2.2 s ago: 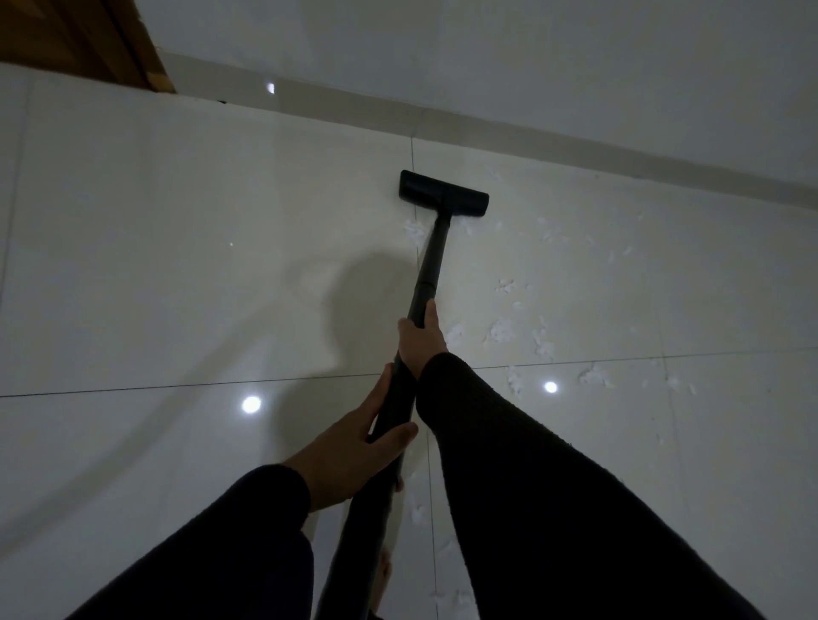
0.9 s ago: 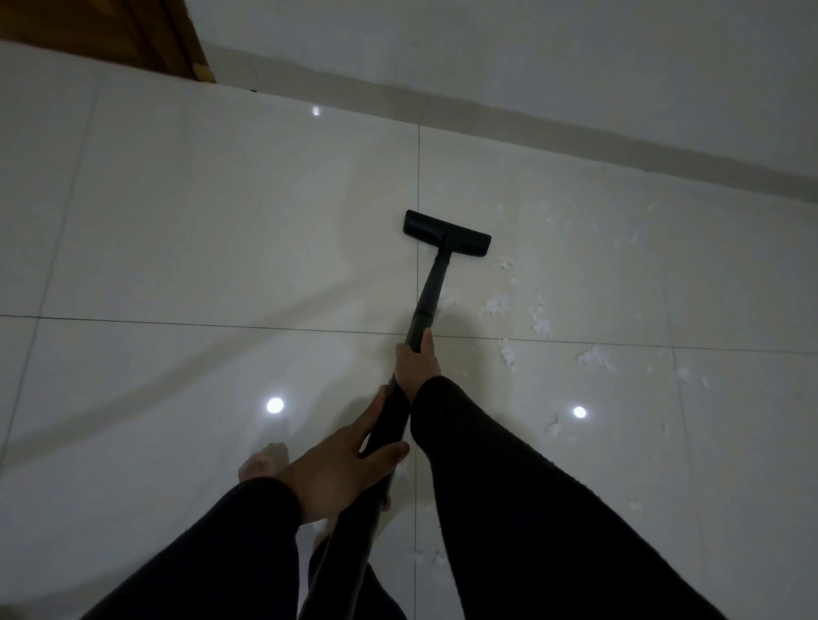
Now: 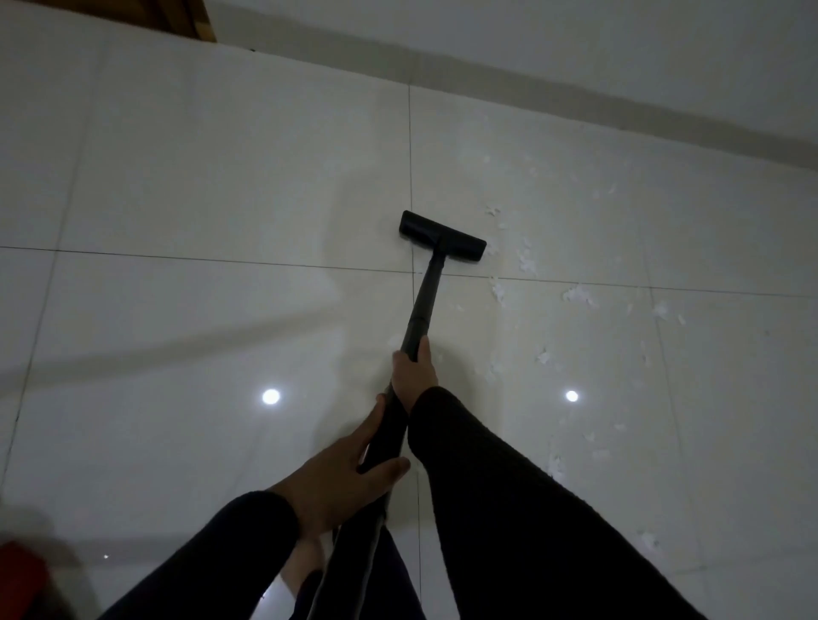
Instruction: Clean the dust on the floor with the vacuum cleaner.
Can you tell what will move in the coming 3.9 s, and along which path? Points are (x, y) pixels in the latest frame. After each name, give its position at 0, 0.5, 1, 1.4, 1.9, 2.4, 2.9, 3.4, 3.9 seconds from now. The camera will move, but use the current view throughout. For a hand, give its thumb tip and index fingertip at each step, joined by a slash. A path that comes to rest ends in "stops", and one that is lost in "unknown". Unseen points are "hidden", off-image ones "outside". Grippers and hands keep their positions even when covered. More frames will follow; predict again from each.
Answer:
black vacuum wand with floor nozzle: (415, 332) (427, 385) (467, 440) (478, 491) (448, 572) outside outside outside outside
left hand: (412, 455)/(391, 381) (432, 512)/(408, 435) (479, 589)/(454, 505) outside/(465, 568) outside outside outside outside outside
right hand: (396, 353)/(424, 334) (410, 398)/(431, 373) (441, 451)/(460, 418) (447, 497)/(467, 460) (421, 571)/(443, 522) outside/(422, 609) outside outside outside

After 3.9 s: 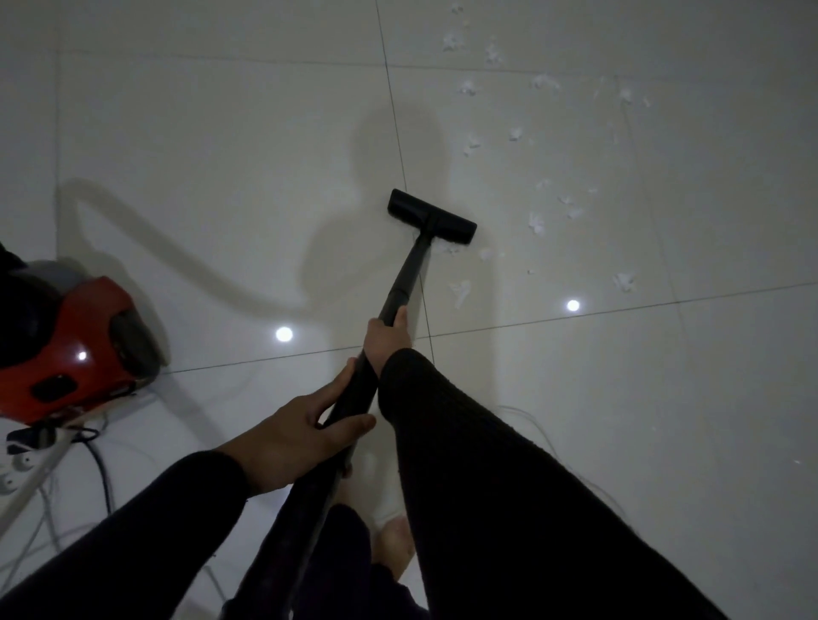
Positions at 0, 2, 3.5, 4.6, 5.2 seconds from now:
black vacuum wand with floor nozzle: (395, 303) (454, 446) (495, 248) (533, 116) (514, 115)
left hand: (378, 411)/(369, 342) (442, 617)/(430, 510) (517, 331)/(487, 276) (577, 160)/(541, 126) (578, 143)/(526, 121)
right hand: (373, 328)/(396, 308) (421, 445)/(446, 420) (475, 269)/(494, 254) (512, 150)/(524, 141) (485, 156)/(498, 149)

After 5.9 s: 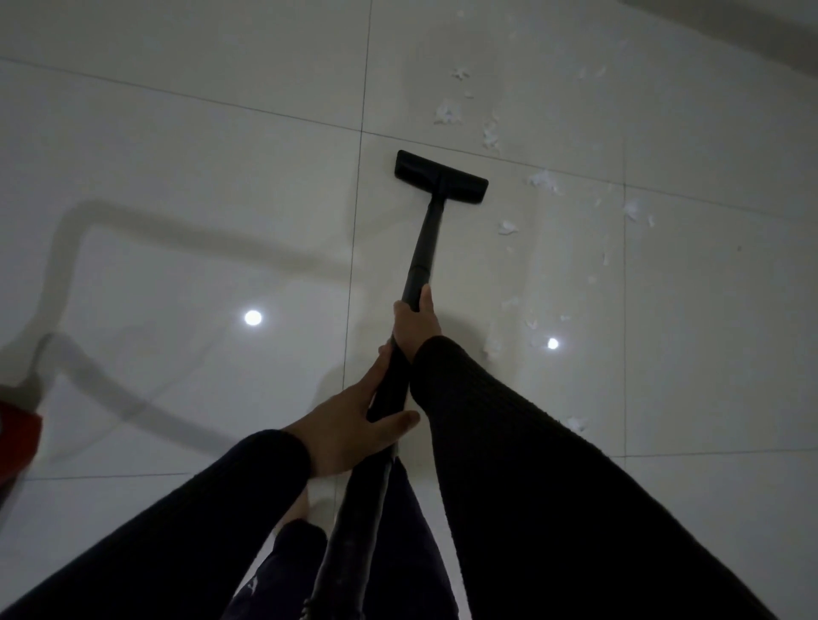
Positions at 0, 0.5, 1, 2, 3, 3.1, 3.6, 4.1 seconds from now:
black vacuum wand with floor nozzle: (415, 285) (468, 176) (463, 89) outside outside outside outside outside
left hand: (420, 404)/(395, 328) (490, 260)/(464, 192) (474, 152)/(453, 112) (467, 5)/outside outside outside outside (546, 9)/outside
right hand: (393, 305)/(424, 284) (443, 206)/(465, 194) (443, 125)/(465, 121) (446, 8)/(468, 12) outside outside outside (520, 7)/(539, 14)

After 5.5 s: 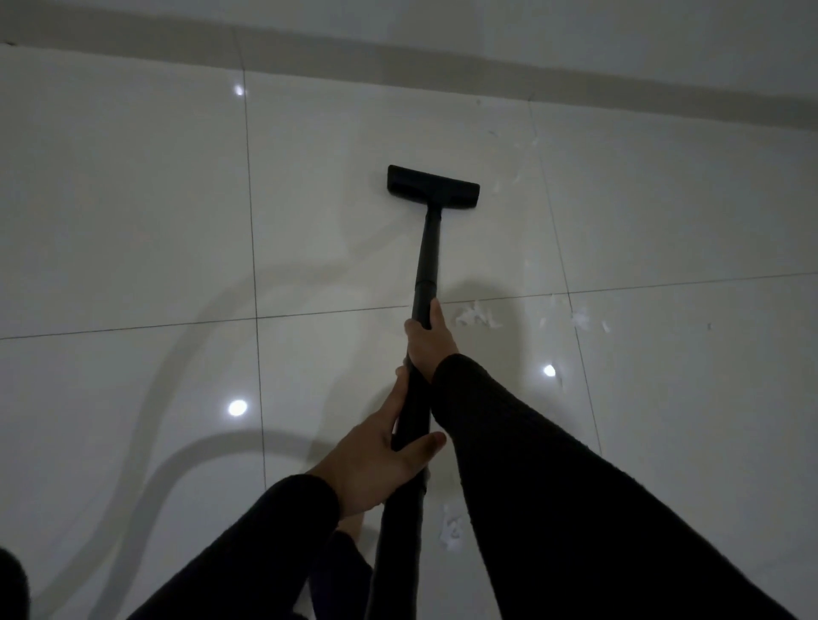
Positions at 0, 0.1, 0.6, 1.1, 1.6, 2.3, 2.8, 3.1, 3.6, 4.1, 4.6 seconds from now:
black vacuum wand with floor nozzle: (423, 304) (425, 323) (430, 443) (458, 534) (484, 583) outside outside outside outside outside outside
left hand: (447, 427)/(413, 350) (452, 455)/(416, 372) outside/(430, 519) outside/(458, 617) outside outside outside outside outside outside outside
right hand: (408, 321)/(434, 297) (410, 339)/(435, 314) (416, 442)/(439, 404) (438, 527)/(461, 480) (459, 570)/(481, 519) outside/(483, 572) outside/(479, 617) outside outside outside outside

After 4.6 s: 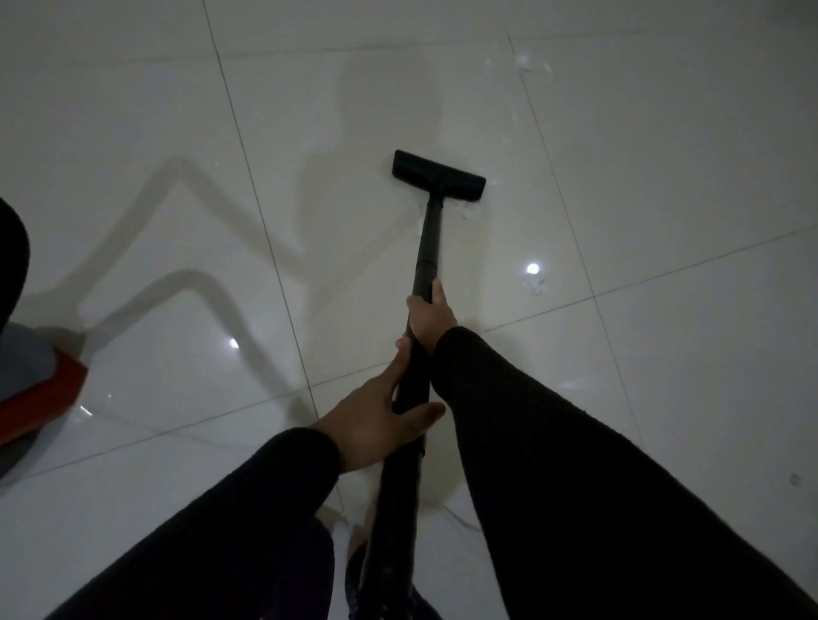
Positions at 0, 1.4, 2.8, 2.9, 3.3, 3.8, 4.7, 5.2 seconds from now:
black vacuum wand with floor nozzle: (423, 283) (436, 365) (473, 498) (478, 502) (533, 450) (571, 358) (534, 169) (552, 114)
left hand: (443, 399)/(416, 323) (458, 532)/(440, 422) outside/(461, 574) outside/(466, 578) outside/(530, 507) (616, 490)/(579, 398) (580, 238)/(537, 190) (592, 169)/(552, 132)
right hand: (413, 300)/(436, 278) (415, 373)/(440, 345) (436, 491)/(464, 458) (436, 494)/(468, 461) (494, 452)/(517, 427) (535, 367)/(552, 345) (511, 195)/(528, 186) (531, 143)/(546, 136)

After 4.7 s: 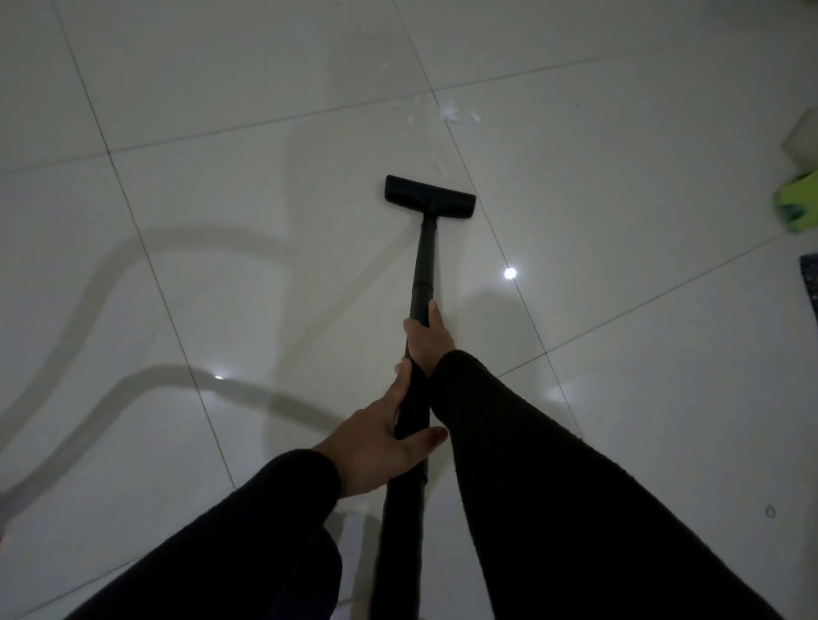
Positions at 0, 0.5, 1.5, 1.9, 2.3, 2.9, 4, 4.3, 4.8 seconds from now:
black vacuum wand with floor nozzle: (421, 304) (443, 227) (414, 133) (364, 83) (332, 18) outside outside outside outside
left hand: (452, 426)/(416, 345) (475, 315)/(437, 259) (457, 201)/(415, 158) (391, 132)/(357, 99) (351, 56)/(322, 28) outside outside outside outside
right hand: (407, 322)/(431, 297) (430, 250)/(451, 232) (398, 162)/(417, 148) (358, 118)/(382, 108) (328, 61)/(353, 53) outside outside outside outside

